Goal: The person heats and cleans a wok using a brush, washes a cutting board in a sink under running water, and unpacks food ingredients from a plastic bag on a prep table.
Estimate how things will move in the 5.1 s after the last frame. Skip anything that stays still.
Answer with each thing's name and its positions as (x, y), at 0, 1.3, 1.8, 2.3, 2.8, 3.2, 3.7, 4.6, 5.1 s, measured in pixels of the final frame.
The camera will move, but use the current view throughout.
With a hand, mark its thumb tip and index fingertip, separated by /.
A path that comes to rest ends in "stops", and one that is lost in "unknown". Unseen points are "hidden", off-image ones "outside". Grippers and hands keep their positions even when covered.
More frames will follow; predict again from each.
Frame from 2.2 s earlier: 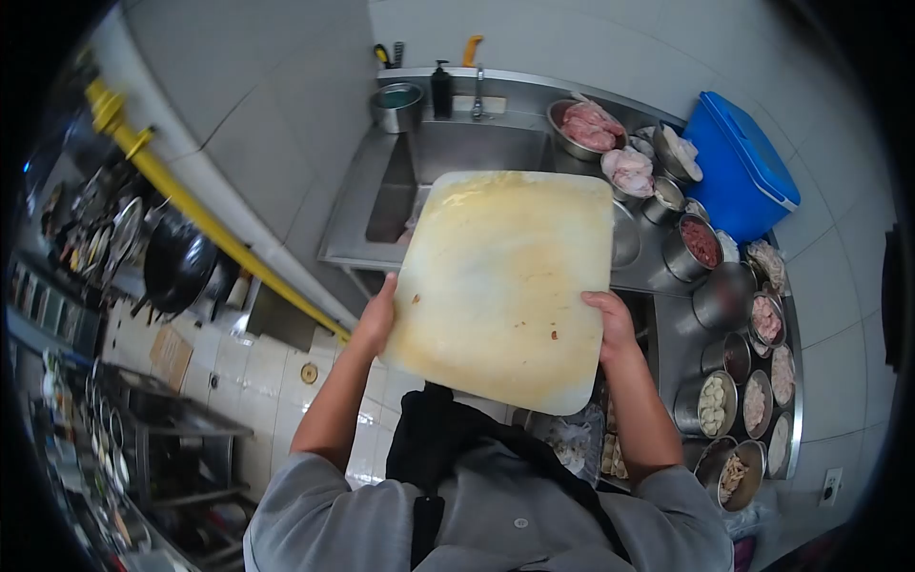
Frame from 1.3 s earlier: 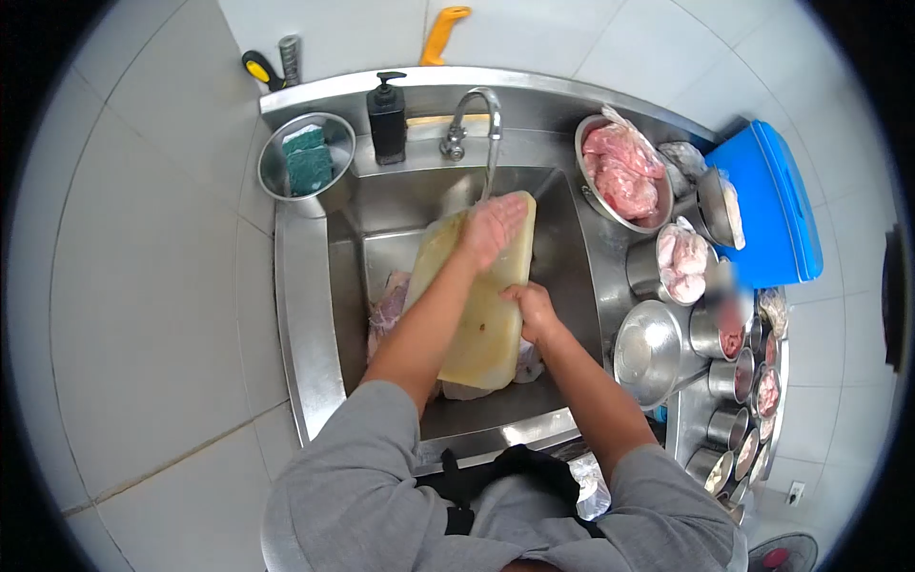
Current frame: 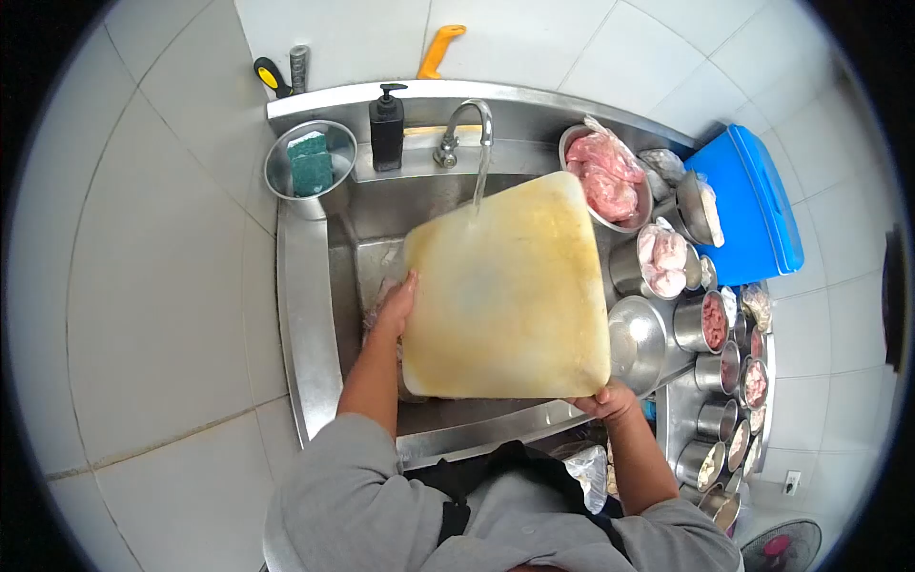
yellowed plastic cutting board: (506, 293) (793, 332) (843, 326) (823, 268) (791, 204) hidden hidden hidden hidden
left hand: (415, 270)/(423, 284) (472, 203)/(476, 162) (448, 340)/(431, 313) (480, 410)/(436, 408) (514, 401)/(466, 396) (524, 418)/(472, 410) outside outside outside
right hand: (598, 373)/(554, 347) (859, 384)/(848, 370) (869, 322)/(867, 324) (848, 253)/(846, 249) (803, 225)/(805, 221) (830, 153)/(832, 140) outside outside outside

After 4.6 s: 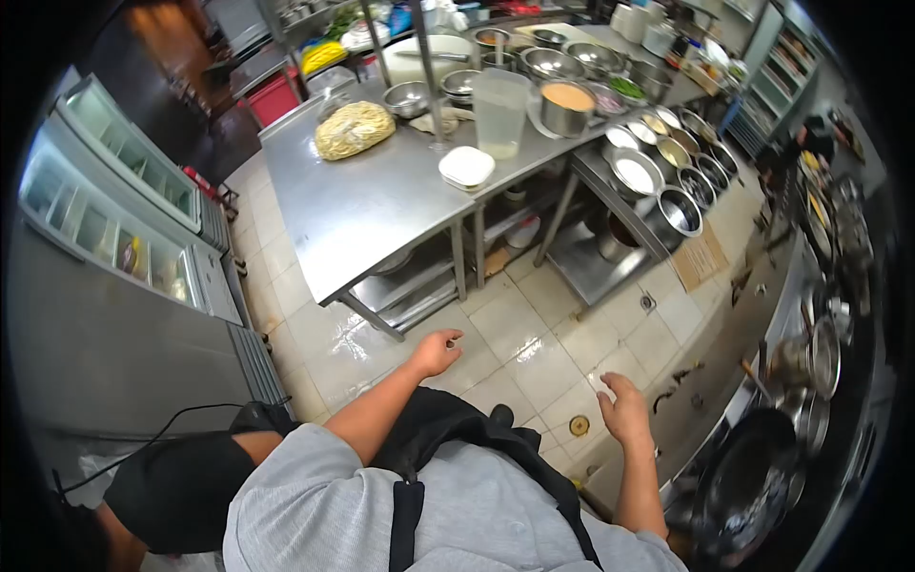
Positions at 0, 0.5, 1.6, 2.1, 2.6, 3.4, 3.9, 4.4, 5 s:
clear plastic bag of crab: (333, 104) (333, 104) (373, 188) (381, 230) (390, 230) (365, 207) (381, 210) stops
left hand: (459, 354)/(460, 336) (314, 121)/(314, 126) (335, 146)/(339, 149) (362, 166)/(358, 188) (367, 165)/(366, 185) (355, 164)/(346, 144) (353, 193)/(343, 195) (329, 208)/(318, 210) (333, 192)/(325, 189)
right hand: (600, 397)/(604, 382) (489, 293)/(494, 281) (381, 137)/(380, 132) (367, 177)/(370, 173) (371, 169)/(378, 169) (385, 159)/(387, 161) (397, 165)/(399, 165) (403, 173)/(407, 175) (389, 172)/(392, 171)

